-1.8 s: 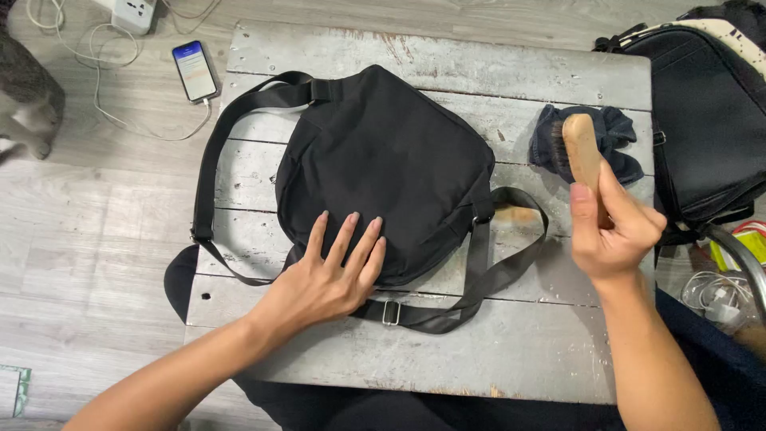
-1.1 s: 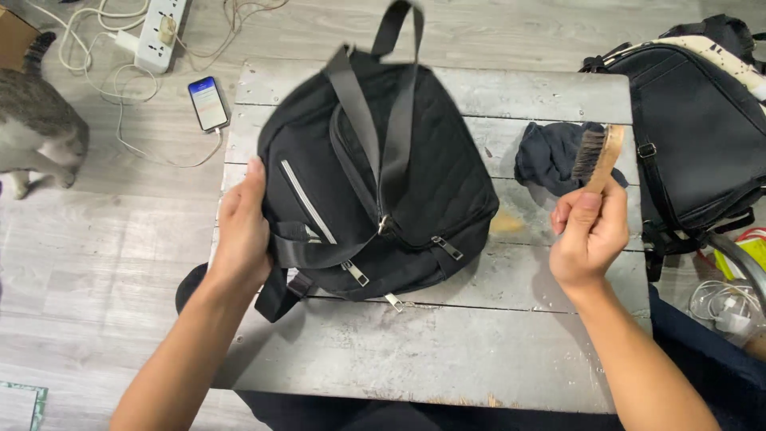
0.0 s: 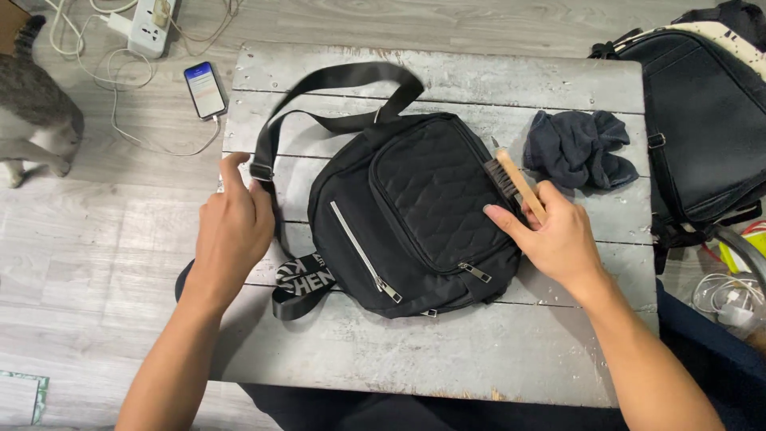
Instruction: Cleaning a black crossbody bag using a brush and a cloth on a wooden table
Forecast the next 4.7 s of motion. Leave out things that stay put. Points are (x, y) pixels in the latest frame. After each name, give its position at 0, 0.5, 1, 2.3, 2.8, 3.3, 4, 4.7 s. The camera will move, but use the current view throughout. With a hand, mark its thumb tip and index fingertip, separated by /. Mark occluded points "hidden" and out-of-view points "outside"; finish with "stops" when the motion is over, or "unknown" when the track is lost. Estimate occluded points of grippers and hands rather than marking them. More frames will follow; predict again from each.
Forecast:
black crossbody bag with quilted pocket: (414, 215) (407, 240) (411, 239) (414, 238) (417, 234) (402, 223) (400, 216) (398, 217)
wooden brush: (518, 187) (491, 219) (416, 226) (441, 237) (470, 202) (446, 229) (483, 198) (467, 219)
left hand: (258, 189)/(246, 163) (379, 198)/(374, 156) (377, 184)/(390, 156) (379, 186)/(391, 152) (375, 186)/(387, 153) (362, 177)/(374, 145) (354, 172)/(362, 139) (353, 173)/(363, 140)
right hand: (494, 211)/(531, 218) (499, 230)/(503, 244) (422, 240)/(401, 213) (455, 251)/(432, 229) (482, 217)/(464, 192) (463, 241)/(439, 218) (490, 216)/(474, 190) (479, 234)/(461, 214)

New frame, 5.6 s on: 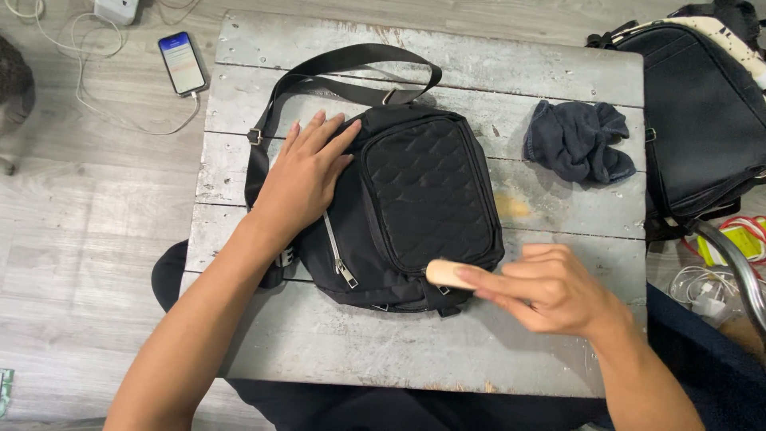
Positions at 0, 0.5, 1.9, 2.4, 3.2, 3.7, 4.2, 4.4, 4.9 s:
wooden brush: (467, 279) (493, 236) (543, 188) (538, 200) stops
dark gray cloth: (578, 141) (578, 141) (578, 141) (564, 137) (379, 176) (406, 153) (463, 217) (429, 164) (434, 232)
left hand: (350, 160)/(361, 124) (350, 162)/(361, 124) (345, 160)/(357, 125) (347, 160)/(355, 125) (336, 166)/(366, 139) (356, 169)/(375, 147) (354, 168)/(375, 141) (355, 170)/(376, 140) (365, 170)/(384, 140)
right hand: (482, 290)/(456, 276) (506, 251)/(488, 236) (545, 198)/(552, 177) (532, 150)/(557, 103) (365, 199)/(364, 176) (383, 175)/(403, 155) (448, 229)/(463, 214) (418, 187)/(434, 160) (427, 249)/(433, 236)

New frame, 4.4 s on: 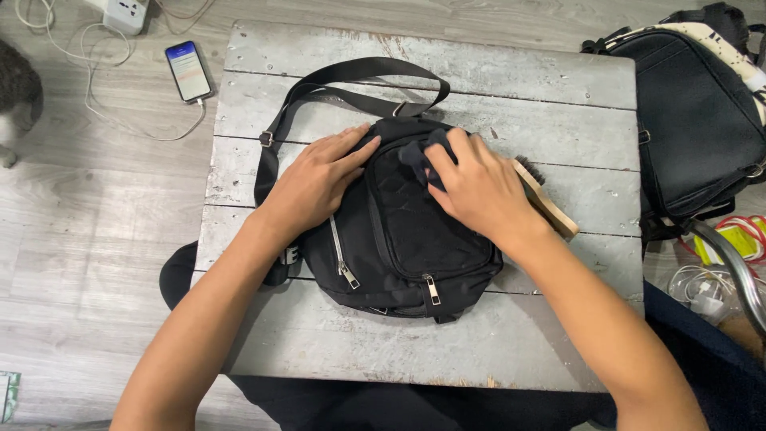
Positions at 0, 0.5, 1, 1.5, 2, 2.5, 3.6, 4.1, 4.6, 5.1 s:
black crossbody bag with quilted pocket: (400, 218) (406, 221) (407, 221) (406, 221) (406, 222) (409, 225) (420, 226) (432, 228) stops
wooden brush: (541, 198) (541, 198) (541, 198) (541, 198) (541, 198) (541, 198) (549, 167) (426, 210) (425, 244) (438, 170)
dark gray cloth: (433, 163) (439, 227) (443, 250) (414, 253) (410, 182) (518, 194) (580, 151) stops
left hand: (362, 170)/(382, 141) (371, 170)/(389, 141) (372, 170)/(388, 140) (372, 171)/(388, 140) (366, 170)/(388, 139) (367, 173)/(387, 142) (365, 165)/(328, 163) (367, 172)/(359, 153) stops
right hand: (423, 186)/(438, 160) (432, 245)/(438, 233) (443, 273)/(442, 259) (403, 271)/(405, 260) (391, 208)/(403, 186) (507, 208)/(512, 187) (562, 199)/(572, 182) (443, 219)/(423, 201) (446, 246)/(419, 230) (450, 189)/(436, 162)

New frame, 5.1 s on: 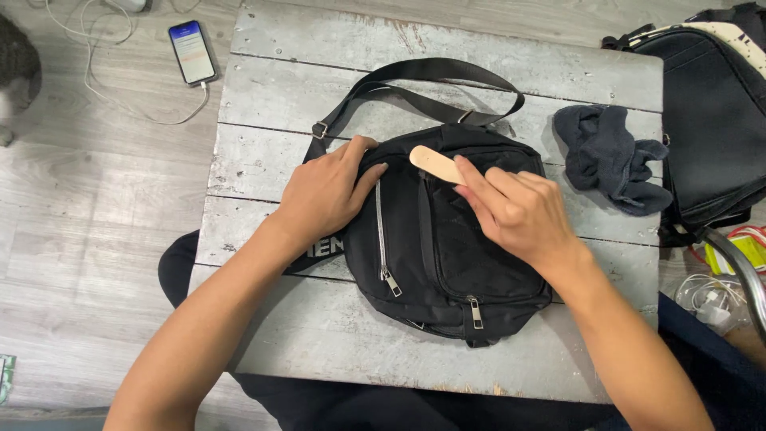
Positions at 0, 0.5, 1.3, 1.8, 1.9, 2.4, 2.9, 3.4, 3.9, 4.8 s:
black crossbody bag with quilted pocket: (446, 231) (445, 232) (447, 232) (448, 232) (447, 233) (449, 232) (448, 231) (444, 225) (427, 168) (426, 164)
wooden brush: (452, 171) (431, 242) (432, 216) (435, 258) (436, 269) (435, 229) (437, 280) (440, 261) (460, 218) (433, 244)
left hand: (378, 171)/(370, 150) (380, 169)/(371, 148) (381, 169)/(372, 148) (381, 169)/(372, 149) (380, 169)/(373, 149) (383, 170)/(374, 148) (382, 168)/(373, 148) (380, 162)/(377, 130) (330, 165)/(315, 147) (327, 169)/(309, 151)
right hand: (464, 192)/(452, 163) (451, 246)/(431, 232) (449, 227)/(429, 205) (455, 265)/(430, 248) (457, 271)/(431, 255) (453, 242)/(432, 219) (456, 282)/(432, 267) (458, 273)/(445, 244) (477, 224)/(467, 200) (453, 263)/(436, 241)

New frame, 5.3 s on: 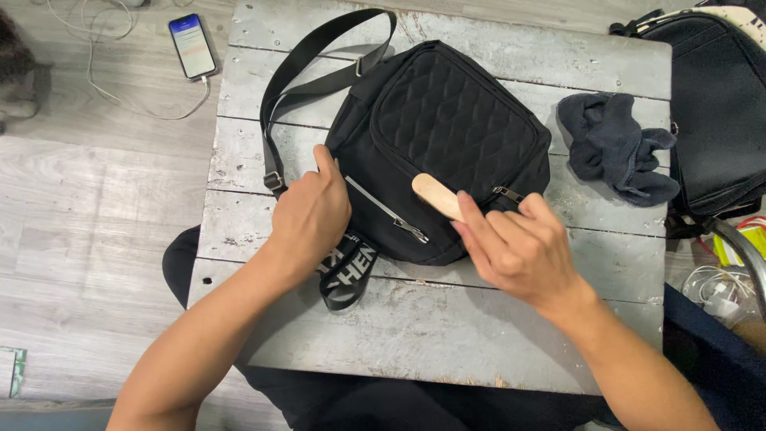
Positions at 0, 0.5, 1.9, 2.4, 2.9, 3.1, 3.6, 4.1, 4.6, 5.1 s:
black crossbody bag with quilted pocket: (436, 152) (448, 159) (471, 164) (472, 164) (472, 164) (471, 164) (458, 156) (448, 152) (440, 150) (438, 147)
wooden brush: (450, 204) (444, 202) (432, 190) (442, 196) (450, 212) (437, 246) (448, 234) (472, 203) (450, 245) (467, 234)
left hand: (337, 171)/(322, 171) (350, 184)/(334, 182) (371, 206)/(365, 210) (373, 198)/(364, 207) (389, 190)/(365, 202) (384, 189)/(365, 199) (361, 181)/(349, 193) (350, 172)/(338, 187) (341, 167)/(328, 181) (336, 169)/(324, 182)
right hand: (463, 226)/(452, 198) (462, 220)/(451, 196) (446, 205)/(432, 179) (457, 212)/(440, 185) (466, 227)/(450, 203) (457, 256)/(438, 239) (469, 248)/(450, 229) (490, 218)/(471, 193) (472, 256)/(447, 236) (485, 249)/(471, 227)

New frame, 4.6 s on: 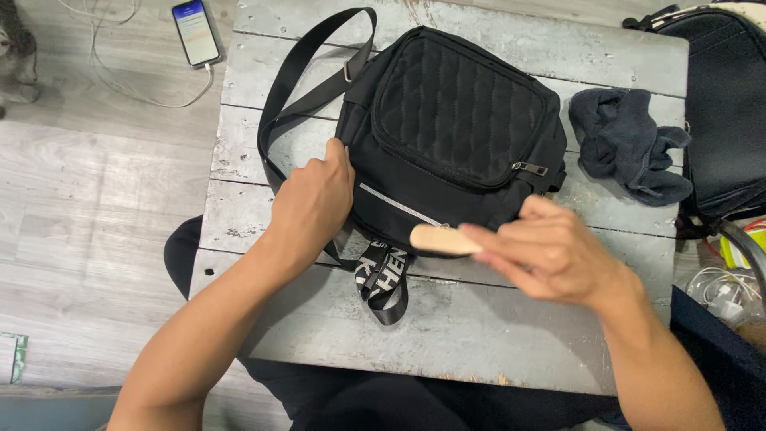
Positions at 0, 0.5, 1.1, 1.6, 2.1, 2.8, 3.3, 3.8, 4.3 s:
black crossbody bag with quilted pocket: (448, 144) (446, 142) (447, 144) (455, 150) (459, 158) stops
wooden brush: (457, 242) (475, 231) (450, 240) (465, 198) (446, 207) (441, 221) (447, 242) (457, 237) (499, 200)
left hand: (347, 160)/(333, 174) (341, 162)/(329, 175) (348, 170)/(334, 184) (379, 197)/(362, 218) (385, 211)/(364, 236) (384, 186)/(365, 212) (383, 186)/(364, 211) (383, 184)/(364, 216) (423, 182)/(429, 142)
right hand: (479, 254)/(454, 233) (493, 247)/(479, 224) (467, 254)/(455, 228) (481, 217)/(468, 192) (464, 222)/(449, 197) (462, 230)/(441, 206) (466, 256)/(450, 236) (473, 253)/(456, 228) (513, 214)/(504, 186)

